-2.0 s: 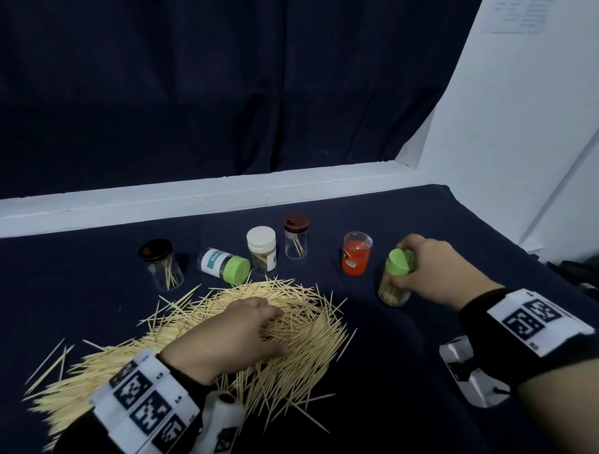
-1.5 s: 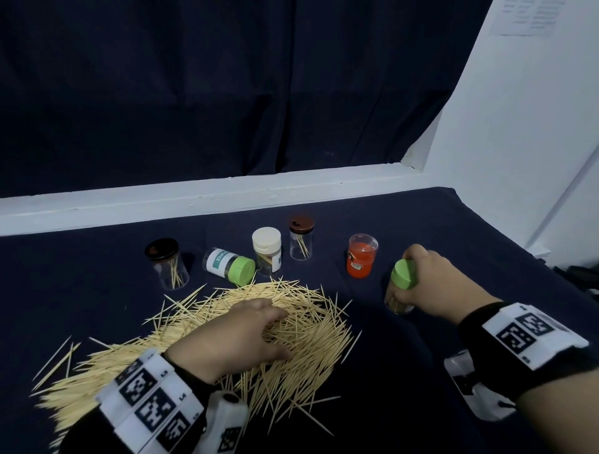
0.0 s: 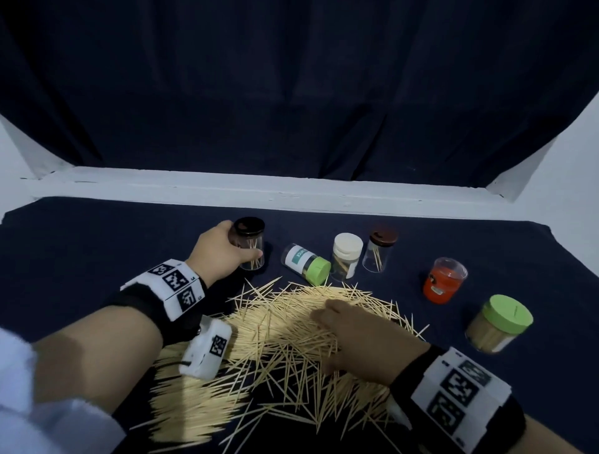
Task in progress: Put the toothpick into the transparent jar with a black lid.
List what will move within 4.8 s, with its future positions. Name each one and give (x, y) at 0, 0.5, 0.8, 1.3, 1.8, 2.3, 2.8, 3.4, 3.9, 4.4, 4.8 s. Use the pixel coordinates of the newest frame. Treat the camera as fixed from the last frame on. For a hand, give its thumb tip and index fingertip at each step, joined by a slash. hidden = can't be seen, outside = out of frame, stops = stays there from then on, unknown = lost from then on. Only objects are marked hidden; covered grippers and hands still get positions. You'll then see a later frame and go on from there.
transparent jar with small black sticker: (250, 249) (272, 271) (289, 289) (290, 302) (283, 299) (289, 304) (285, 304) (279, 306) (285, 311) (294, 306) (304, 306)
black jar lid: (249, 227) (297, 258) (319, 273) (325, 283) (473, 365) hidden hidden hidden hidden hidden hidden
bunch of toothpicks: hidden hidden hidden hidden hidden hidden hidden (348, 313) (345, 299) (322, 296) (315, 300)
left hand: (262, 252)/(244, 236) (289, 290)/(283, 253) (305, 309)/(297, 264) (315, 323)/(301, 294) (301, 322)/(286, 289) (307, 326)/(290, 296) (301, 327)/(287, 296) (295, 328)/(282, 303) (300, 332)/(285, 306) (313, 325)/(299, 297) (322, 325)/(310, 296)
right hand: (318, 364)/(306, 305) (305, 246)/(314, 232) (299, 273)/(305, 274) (311, 300)/(306, 265) (455, 392)/(451, 348) (429, 384)/(406, 326) (379, 368)/(361, 321) (365, 331)/(355, 315) (364, 309)/(357, 298) (354, 289)/(334, 280) (340, 282)/(312, 274)

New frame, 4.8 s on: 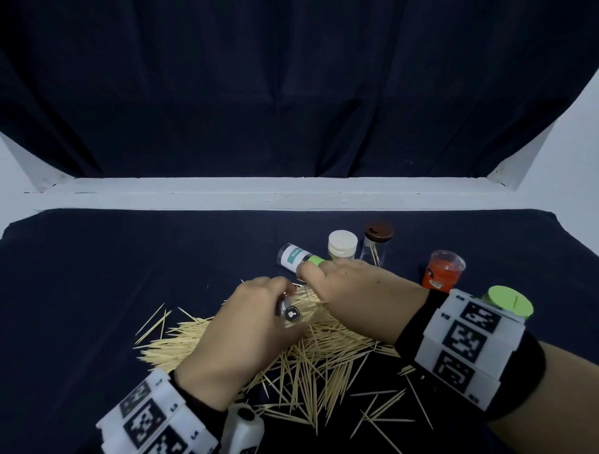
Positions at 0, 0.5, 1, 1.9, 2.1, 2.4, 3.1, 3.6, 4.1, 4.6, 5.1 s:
transparent jar with small black sticker: (294, 306) (298, 303) (293, 297) (308, 306) (294, 301) (266, 295) (271, 304) (275, 306) (270, 306) (283, 306) (281, 300)
bunch of toothpicks: (306, 300) (305, 300) (303, 297) (315, 304) (300, 301) (269, 298) (272, 308) hidden hidden hidden hidden
bunch of toothpicks: hidden hidden hidden hidden hidden hidden (330, 306) (327, 298) (322, 287) (307, 299) (301, 298)
left hand: (313, 324)/(300, 296) (317, 325)/(298, 299) (308, 320)/(293, 290) (328, 328)/(309, 293) (314, 325)/(292, 293) (287, 320)/(264, 291) (287, 329)/(266, 300) (285, 331)/(267, 299) (281, 327)/(266, 297) (291, 324)/(280, 295) (292, 323)/(278, 277)
right hand: (330, 280)/(302, 273) (321, 296)/(312, 289) (310, 295)/(314, 281) (343, 212)/(314, 256) (323, 240)/(323, 250) (363, 339)/(349, 294) (350, 317)/(348, 316) (356, 299)/(351, 304) (354, 281)/(337, 275) (348, 280)/(344, 295) (306, 307)/(299, 276)

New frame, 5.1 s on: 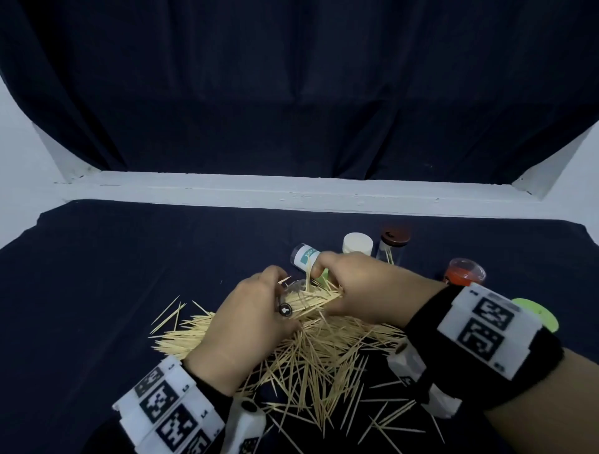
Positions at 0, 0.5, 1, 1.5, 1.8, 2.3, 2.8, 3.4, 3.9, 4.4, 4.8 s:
transparent jar with small black sticker: (294, 300) (298, 297) (289, 291) (291, 292) (292, 291) (292, 288) (288, 286) (284, 284) (286, 281) (279, 275) (281, 281)
bunch of toothpicks: (314, 299) (309, 293) (301, 289) (300, 290) (301, 291) (300, 289) (294, 286) (290, 284) (292, 280) (285, 274) (287, 284)
left hand: (304, 324)/(291, 276) (315, 324)/(298, 282) (309, 318)/(291, 283) (312, 318)/(296, 284) (312, 317)/(293, 284) (308, 313)/(292, 280) (302, 305)/(296, 272) (295, 303)/(291, 267) (291, 303)/(293, 266) (281, 295)/(286, 261) (284, 302)/(287, 268)
right hand: (318, 308)/(312, 276) (306, 297)/(306, 288) (322, 274)/(314, 266) (311, 284)/(305, 275) (316, 259)/(309, 255) (333, 257)/(311, 246) (303, 292)/(300, 281) (314, 289)/(293, 284) (319, 294)/(293, 297) (313, 299)/(285, 286) (311, 295)/(297, 275)

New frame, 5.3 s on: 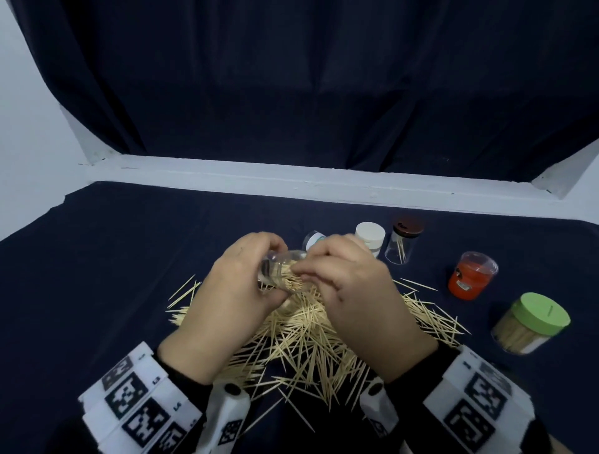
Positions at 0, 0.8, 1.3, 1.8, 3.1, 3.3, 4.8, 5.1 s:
transparent jar with small black sticker: (282, 271) (157, 288) (148, 292) (144, 293) (189, 286) (216, 281) (252, 279) (243, 269)
bunch of toothpicks: (289, 275) (166, 291) (155, 295) (149, 296) (192, 290) (219, 286) hidden hidden
bunch of toothpicks: hidden (197, 371) (186, 359) (191, 334) (233, 271) (242, 272) (267, 272) (262, 261)
left hand: (292, 292)/(288, 257) (168, 311)/(152, 276) (155, 312)/(137, 281) (151, 312)/(132, 283) (191, 300)/(181, 274) (218, 295)/(211, 269) (265, 294)/(256, 264) (260, 288)/(244, 260)
right hand: (305, 273)/(292, 267) outside/(188, 430) (204, 372)/(207, 364) (197, 353)/(199, 313) (252, 279)/(260, 278) (272, 272)/(269, 272) (267, 263)/(265, 254) (275, 275)/(280, 243)

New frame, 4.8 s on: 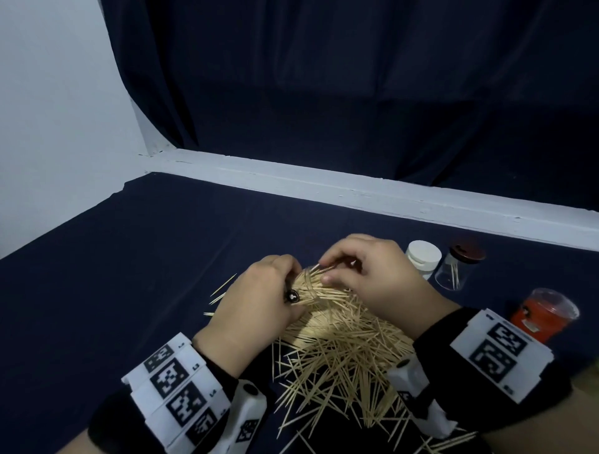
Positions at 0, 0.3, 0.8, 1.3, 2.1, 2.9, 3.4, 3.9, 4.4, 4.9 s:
transparent jar with small black sticker: (299, 288) (291, 277) (300, 283) (302, 282) (302, 274) (301, 265) (298, 258) (302, 262) (304, 261) (310, 269)
bunch of toothpicks: (319, 286) (312, 273) (312, 279) (312, 280) (307, 274) (306, 266) (301, 256) (307, 263) (309, 261) (315, 273)
left hand: (310, 306)/(304, 274) (306, 299)/(293, 268) (312, 307)/(301, 272) (313, 304)/(305, 271) (306, 292)/(301, 260) (301, 282)/(302, 248) (301, 275)/(298, 241) (306, 281)/(302, 246) (302, 280)/(304, 245) (303, 288)/(310, 253)
right hand: (317, 276)/(316, 265) (326, 289)/(332, 256) (317, 284)/(332, 279) (322, 287)/(320, 283) (319, 282)/(316, 264) (332, 285)/(307, 268) (317, 284)/(296, 263) (328, 277)/(309, 265) (327, 286)/(307, 270) (323, 275)/(318, 272)

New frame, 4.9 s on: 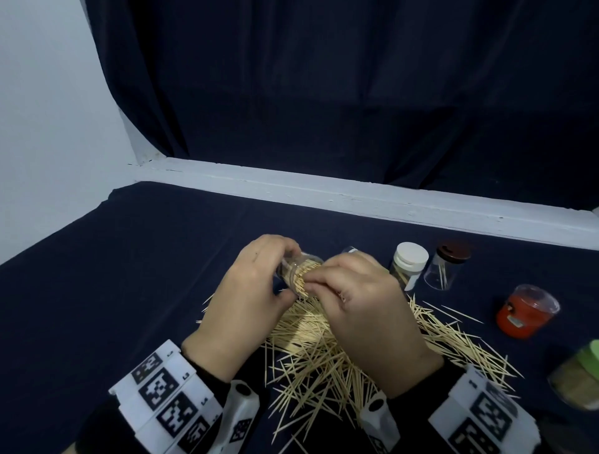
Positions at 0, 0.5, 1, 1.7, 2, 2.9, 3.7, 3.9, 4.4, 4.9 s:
transparent jar with small black sticker: (299, 273) (321, 282) (327, 287) (330, 290) (332, 291) (335, 296) (332, 292) (338, 297) (326, 289) (329, 288)
bunch of toothpicks: (304, 277) (327, 286) (335, 291) (337, 294) (340, 295) (341, 299) hidden hidden hidden hidden
bunch of toothpicks: hidden (467, 376) (478, 378) (441, 355) (433, 354) (407, 303) (363, 295) (353, 295) (363, 286) (363, 286)
left hand: (294, 292)/(299, 258) (324, 301)/(320, 268) (332, 312)/(330, 275) (334, 314)/(332, 277) (338, 315)/(336, 279) (336, 316)/(336, 288) (333, 316)/(334, 285) (344, 322)/(340, 287) (335, 316)/(329, 276) (341, 317)/(334, 277)
right hand: (312, 279)/(307, 277) (418, 305)/(422, 275) (490, 418)/(479, 354) (438, 371)/(449, 342) (442, 367)/(448, 352) (418, 313)/(416, 310) (406, 285)/(377, 282) (393, 297)/(383, 310) (358, 292)/(358, 265) (347, 294)/(341, 269)

